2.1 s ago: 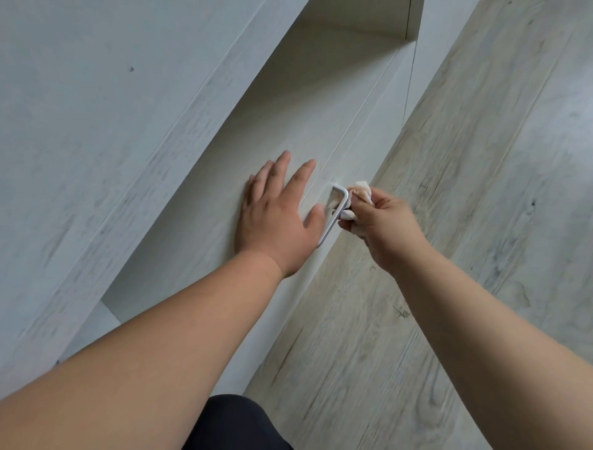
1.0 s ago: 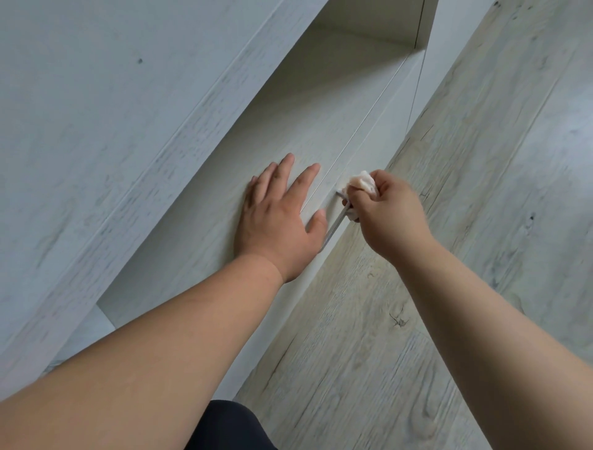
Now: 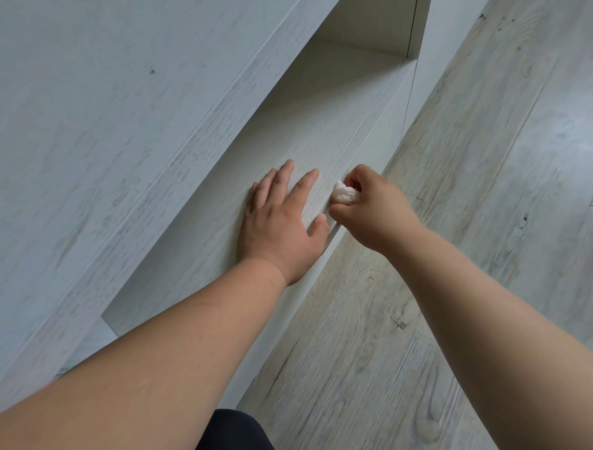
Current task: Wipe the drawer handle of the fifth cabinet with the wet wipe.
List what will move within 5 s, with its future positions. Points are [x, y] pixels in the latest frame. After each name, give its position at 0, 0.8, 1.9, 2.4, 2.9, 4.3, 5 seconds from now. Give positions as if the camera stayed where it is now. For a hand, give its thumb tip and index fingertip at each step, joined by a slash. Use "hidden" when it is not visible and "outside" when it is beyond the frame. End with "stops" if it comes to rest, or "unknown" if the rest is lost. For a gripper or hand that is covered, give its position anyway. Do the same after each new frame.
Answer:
crumpled white wet wipe: [345, 194] [345, 196] [343, 199] [348, 215] [346, 201] stops
right hand: [341, 196]/[345, 194] [334, 196]/[336, 200] [352, 189]/[341, 197] [348, 218]/[335, 221] [355, 207]/[349, 225] [355, 186]/[346, 214] [361, 182]/[344, 209]

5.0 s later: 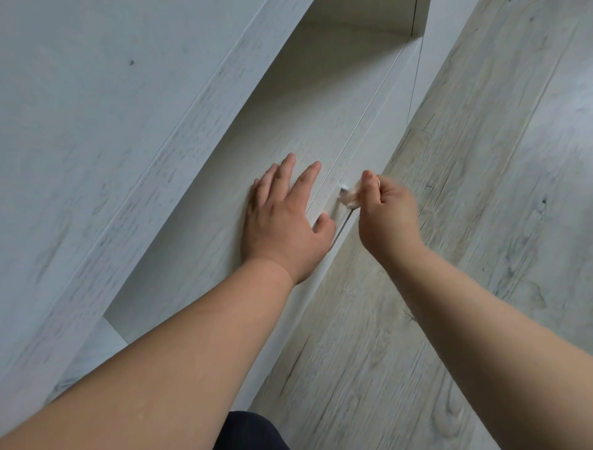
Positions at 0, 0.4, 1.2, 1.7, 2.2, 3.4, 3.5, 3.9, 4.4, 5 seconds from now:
crumpled white wet wipe: [350, 197] [343, 223] [356, 211] [342, 245] [328, 272] [329, 269] [327, 268] [324, 265] [327, 251] [316, 253]
left hand: [321, 212]/[313, 161] [323, 217]/[314, 161] [293, 264]/[292, 205] stops
right hand: [368, 172]/[350, 202] [340, 220]/[330, 248] [339, 209]/[350, 217] [341, 221]/[342, 257] [333, 233]/[329, 269] [316, 237]/[316, 250] [313, 238]/[314, 249] [320, 240]/[318, 251] [330, 237]/[329, 259] [321, 233]/[314, 248]

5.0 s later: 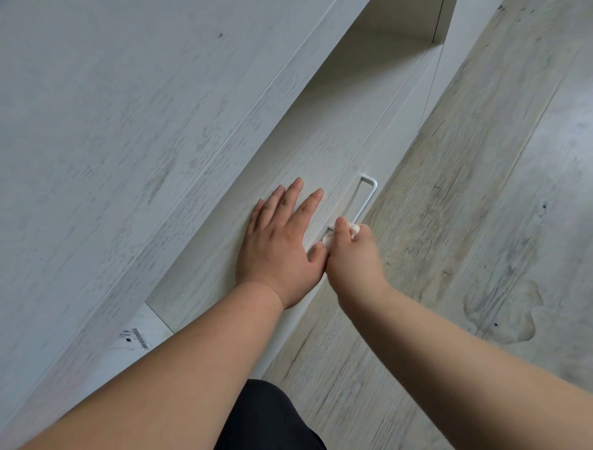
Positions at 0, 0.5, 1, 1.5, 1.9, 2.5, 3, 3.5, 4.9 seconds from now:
crumpled white wet wipe: [335, 236] [345, 246] [338, 249] [343, 246] [345, 246] [331, 245] [334, 246] [334, 245] [351, 235]
right hand: [341, 217]/[333, 231] [356, 216]/[353, 230] [340, 229]/[350, 235] [343, 226]/[348, 235] [345, 217]/[354, 239] [335, 225]/[351, 239] [337, 219]/[346, 243] [339, 218]/[340, 242] [354, 211]/[371, 229]

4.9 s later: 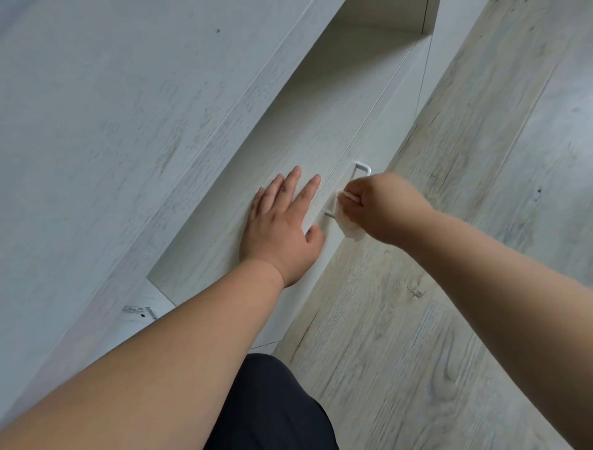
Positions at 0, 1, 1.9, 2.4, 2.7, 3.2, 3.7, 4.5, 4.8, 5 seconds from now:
crumpled white wet wipe: [347, 219] [369, 209] [383, 189] [385, 176] [384, 179] [381, 178] [378, 186] [372, 180] [374, 165] [368, 176]
left hand: [312, 222]/[312, 173] [330, 194]/[326, 151] [330, 193]/[326, 153] stops
right hand: [349, 196]/[366, 213] [356, 187]/[350, 198] [371, 170]/[358, 178] [371, 169]/[359, 178] [365, 171]/[359, 181] [367, 172]/[361, 176] [371, 176]/[362, 173] [374, 163]/[374, 166] [386, 144]/[385, 149] [373, 159]/[384, 161]

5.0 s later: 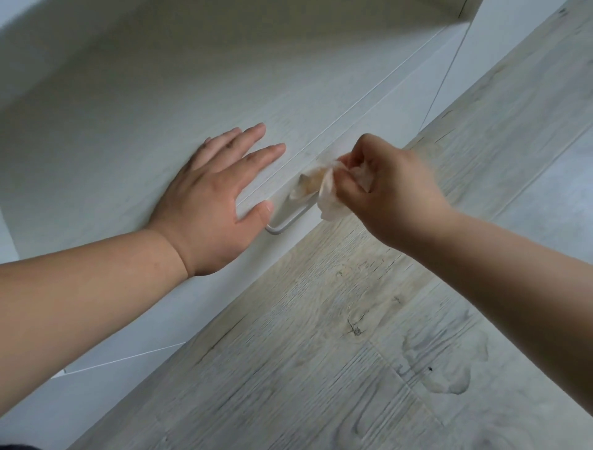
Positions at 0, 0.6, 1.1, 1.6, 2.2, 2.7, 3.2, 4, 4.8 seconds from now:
crumpled white wet wipe: [326, 188] [329, 175] [341, 169] [336, 174] [330, 191] [315, 218] [310, 220] [256, 238] [296, 228]
left hand: [266, 198]/[277, 144] [267, 197]/[279, 143] [267, 197]/[278, 142] [267, 202]/[279, 142] [267, 205]/[279, 142] [264, 205]/[278, 142] [263, 205]/[275, 143] [236, 232]/[253, 171] [234, 234]/[250, 170]
right hand: [338, 168]/[353, 175] [312, 164]/[333, 166] [328, 155]/[331, 167] [331, 160]/[332, 171] [328, 171]/[328, 176] [317, 186]/[314, 194] [313, 193]/[309, 198] [257, 231]/[252, 228] [303, 203]/[299, 199]

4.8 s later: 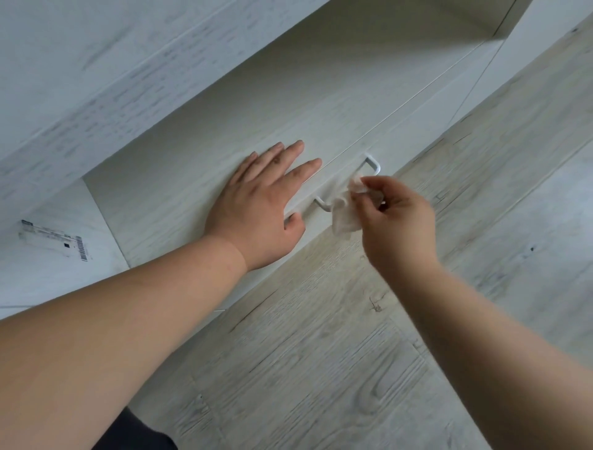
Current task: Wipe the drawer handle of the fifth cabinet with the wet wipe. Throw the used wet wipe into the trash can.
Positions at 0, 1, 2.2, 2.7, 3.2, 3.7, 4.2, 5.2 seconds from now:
left hand: [295, 209]/[313, 155] [317, 237]/[313, 158] unknown
right hand: [359, 185]/[354, 182] [369, 216]/[358, 216] unknown

